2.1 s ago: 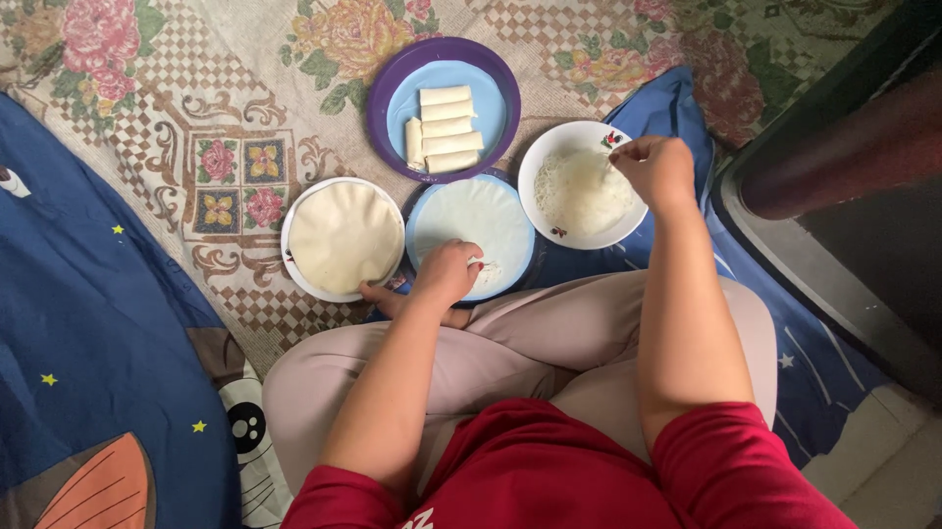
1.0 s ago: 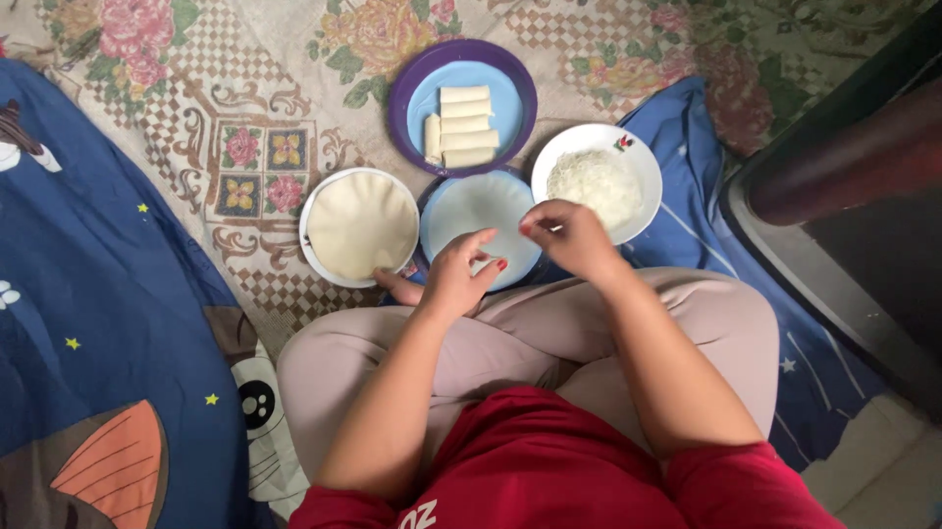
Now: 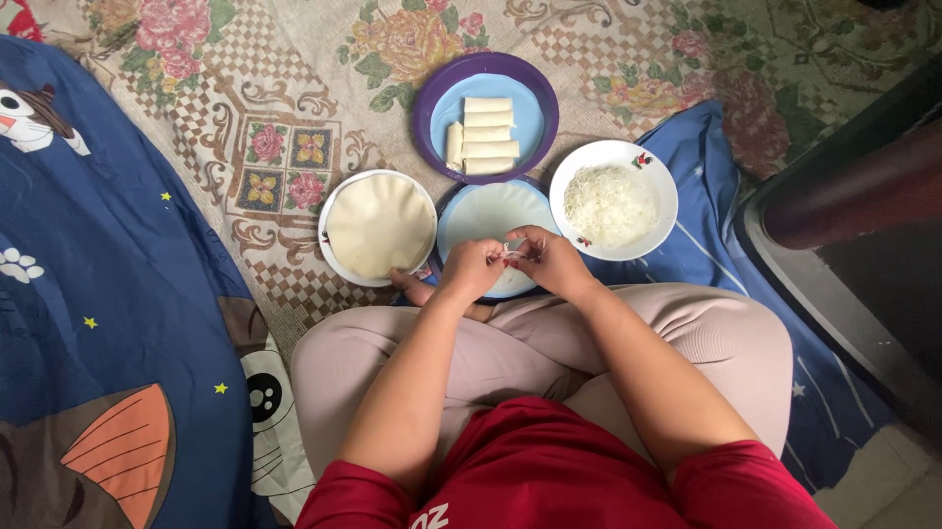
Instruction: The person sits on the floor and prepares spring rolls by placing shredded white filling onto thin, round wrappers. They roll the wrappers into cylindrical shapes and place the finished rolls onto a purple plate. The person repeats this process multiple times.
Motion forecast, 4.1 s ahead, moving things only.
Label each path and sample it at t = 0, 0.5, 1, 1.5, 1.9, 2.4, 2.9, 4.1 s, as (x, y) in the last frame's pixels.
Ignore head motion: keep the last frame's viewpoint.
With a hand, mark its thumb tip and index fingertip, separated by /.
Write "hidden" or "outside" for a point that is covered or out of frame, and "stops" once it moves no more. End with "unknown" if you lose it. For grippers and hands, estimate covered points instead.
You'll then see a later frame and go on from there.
left hand: (502, 262)/(505, 256) (505, 256)/(507, 248) (497, 263)/(500, 260) (491, 264)/(497, 254) (510, 281)/(506, 257) (490, 271)/(494, 266) (492, 271)/(493, 262) (484, 281)/(485, 271)
right hand: (512, 264)/(508, 239) (526, 257)/(522, 241) (521, 251)/(516, 237) (515, 250)/(513, 238) (506, 262)/(496, 248) (520, 270)/(514, 264) stops

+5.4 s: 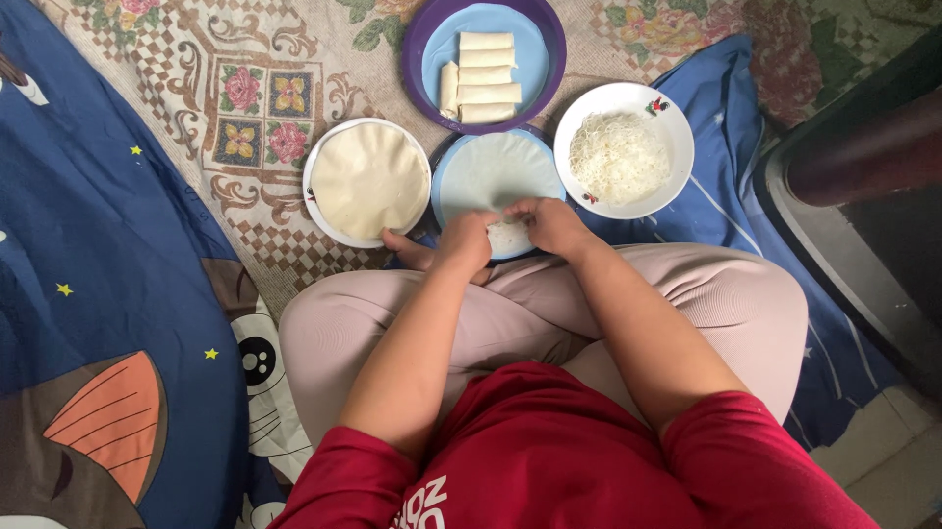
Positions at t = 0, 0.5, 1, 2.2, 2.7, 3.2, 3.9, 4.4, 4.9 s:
pinch of shredded white filling: hidden hidden hidden (618, 144) (664, 94) (643, 138) (638, 144) (619, 157) (638, 134)
left hand: (481, 229)/(501, 219) (472, 229)/(485, 213) (480, 229)/(485, 218) (514, 224)/(516, 222) (514, 221)/(516, 223) (513, 225)/(516, 224) (516, 226)/(521, 223) (560, 201)/(564, 187) (627, 154)/(624, 146)
right hand: (529, 220)/(504, 213) (523, 218)/(509, 214) (508, 232)/(502, 222) (619, 140)/(614, 132) (684, 67)/(685, 71) (649, 140)/(645, 118) (642, 142)/(642, 138) (623, 154)/(622, 150) (660, 120)/(657, 110)

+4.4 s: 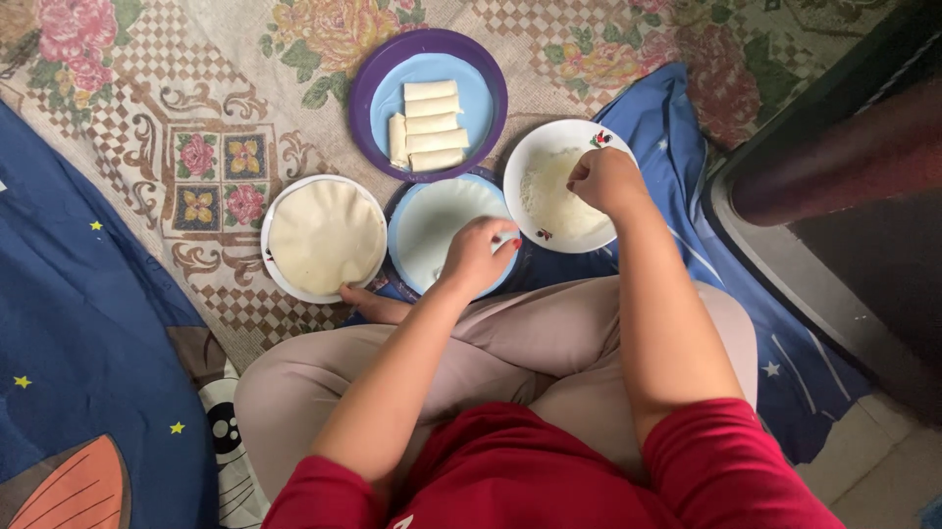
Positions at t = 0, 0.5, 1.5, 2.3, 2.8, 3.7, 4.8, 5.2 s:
pinch of shredded white filling: (571, 190) (580, 171) (594, 155) (585, 169) (581, 174) (579, 183) (571, 191) (492, 248)
left hand: (513, 242)/(516, 228) (575, 189)/(572, 181) (579, 167)/(584, 158) (585, 153)/(592, 147) (614, 142)/(622, 131) (586, 165)/(592, 154) (523, 211)/(529, 195) (468, 273)/(469, 233)
right hand: (574, 187)/(573, 182) (595, 160)/(592, 151) (617, 163)/(601, 148) (575, 193)/(575, 166) (559, 213)/(570, 201) (565, 201)/(567, 191) (578, 190)/(572, 183) (497, 246)/(491, 242)

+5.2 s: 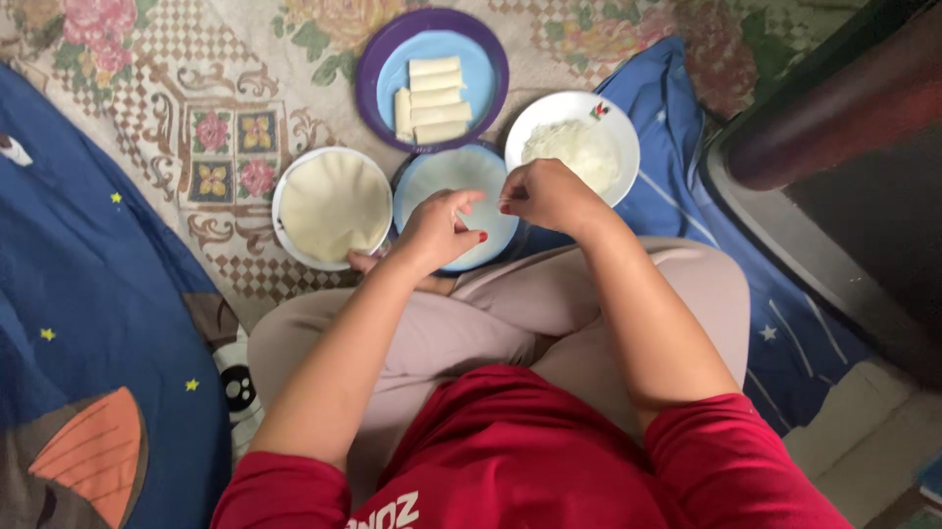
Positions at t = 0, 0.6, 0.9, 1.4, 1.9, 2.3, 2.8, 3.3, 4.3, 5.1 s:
pinch of shredded white filling: (502, 210) (481, 227) (471, 229) (473, 222) (468, 241) (463, 240) (468, 237) (473, 238) (464, 236) (455, 239)
left hand: (479, 235)/(480, 197) (478, 240)/(481, 219) (485, 245)/(483, 224) (469, 237)/(474, 228) (451, 252)/(452, 243) (438, 249)/(436, 240) (448, 243)/(451, 232) (465, 249)/(470, 240) (441, 232)/(446, 225) (438, 235)/(441, 226)
right hand: (507, 208)/(501, 205) (487, 233)/(490, 228) (480, 232)/(477, 227) (470, 247)/(472, 234) (488, 243)/(486, 235) (492, 231)/(486, 226) (492, 224)/(484, 223) (479, 225)/(478, 221) (484, 218)/(479, 220) (470, 235)/(470, 238)

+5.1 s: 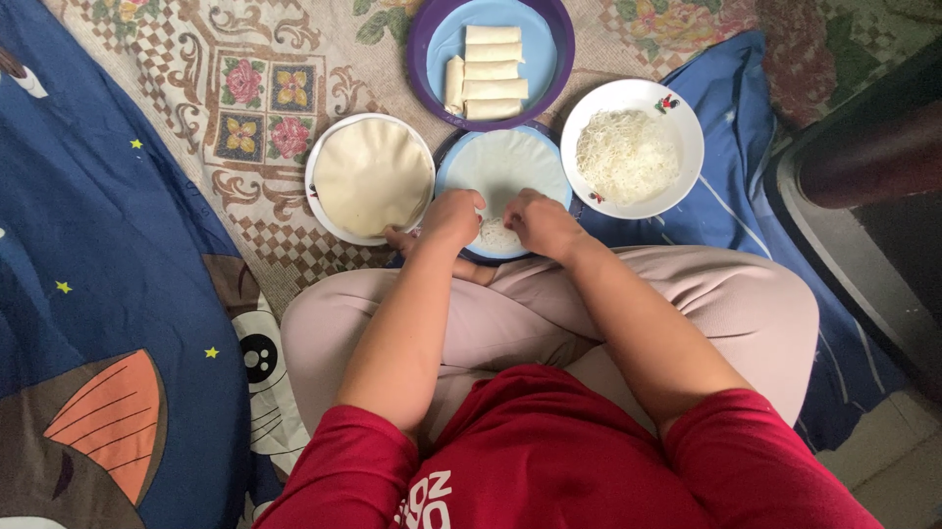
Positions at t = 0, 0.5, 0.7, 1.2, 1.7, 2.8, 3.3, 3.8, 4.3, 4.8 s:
pinch of shredded white filling: hidden hidden hidden hidden (631, 153) (558, 169) (511, 221) stops
left hand: (476, 217)/(479, 208) (489, 220)/(497, 221) (482, 202)/(488, 202) (501, 204)/(488, 214) (510, 200)/(499, 208) (532, 216)/(537, 199) (499, 225)/(504, 223) (485, 224)/(494, 221) (494, 235)/(497, 231) (482, 218)/(490, 215)
right hand: (510, 221)/(508, 224) (525, 217)/(515, 219) (566, 188)/(553, 181) (628, 169)/(629, 157) (637, 153)/(633, 149) (560, 165)/(564, 164) (523, 217)/(517, 217) (529, 224)/(530, 224) (524, 228)/(520, 228) (526, 214)/(519, 206)

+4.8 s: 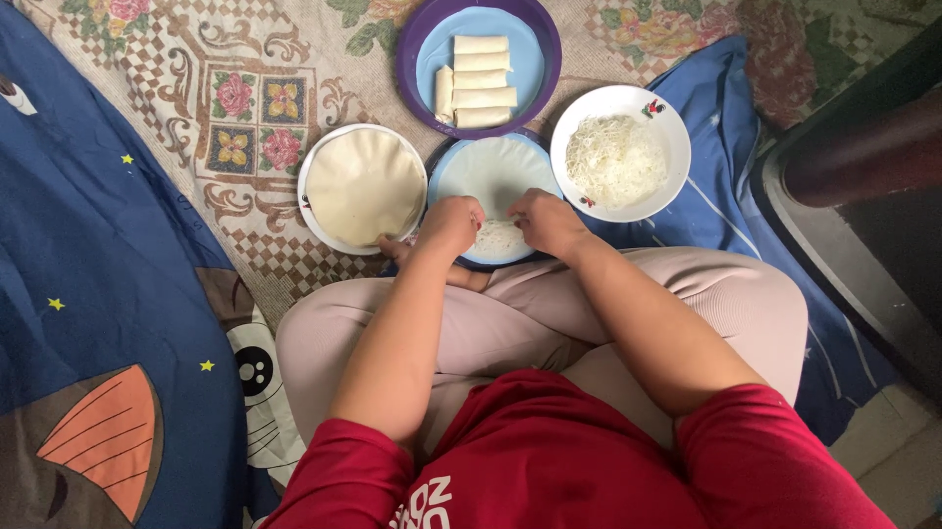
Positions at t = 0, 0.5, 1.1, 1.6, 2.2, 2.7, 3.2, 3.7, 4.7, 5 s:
pinch of shredded white filling: hidden hidden hidden hidden hidden hidden hidden (607, 168) (605, 152) (538, 189)
left hand: (474, 225)/(482, 222) (485, 244)/(489, 226) (485, 238)/(487, 227) (478, 225)/(485, 227) (487, 219)/(490, 216) (493, 219)/(497, 215) (517, 243)/(520, 228) (511, 232)/(510, 226) (504, 216)/(506, 199) (486, 208)/(496, 193)
right hand: (517, 220)/(510, 213) (508, 246)/(503, 228) (513, 235)/(507, 224) (522, 220)/(511, 217) (617, 163)/(624, 156) (630, 142)/(630, 138) (613, 167)/(613, 143) (613, 166)/(607, 165) (608, 146)/(610, 137) (540, 188)/(538, 179)

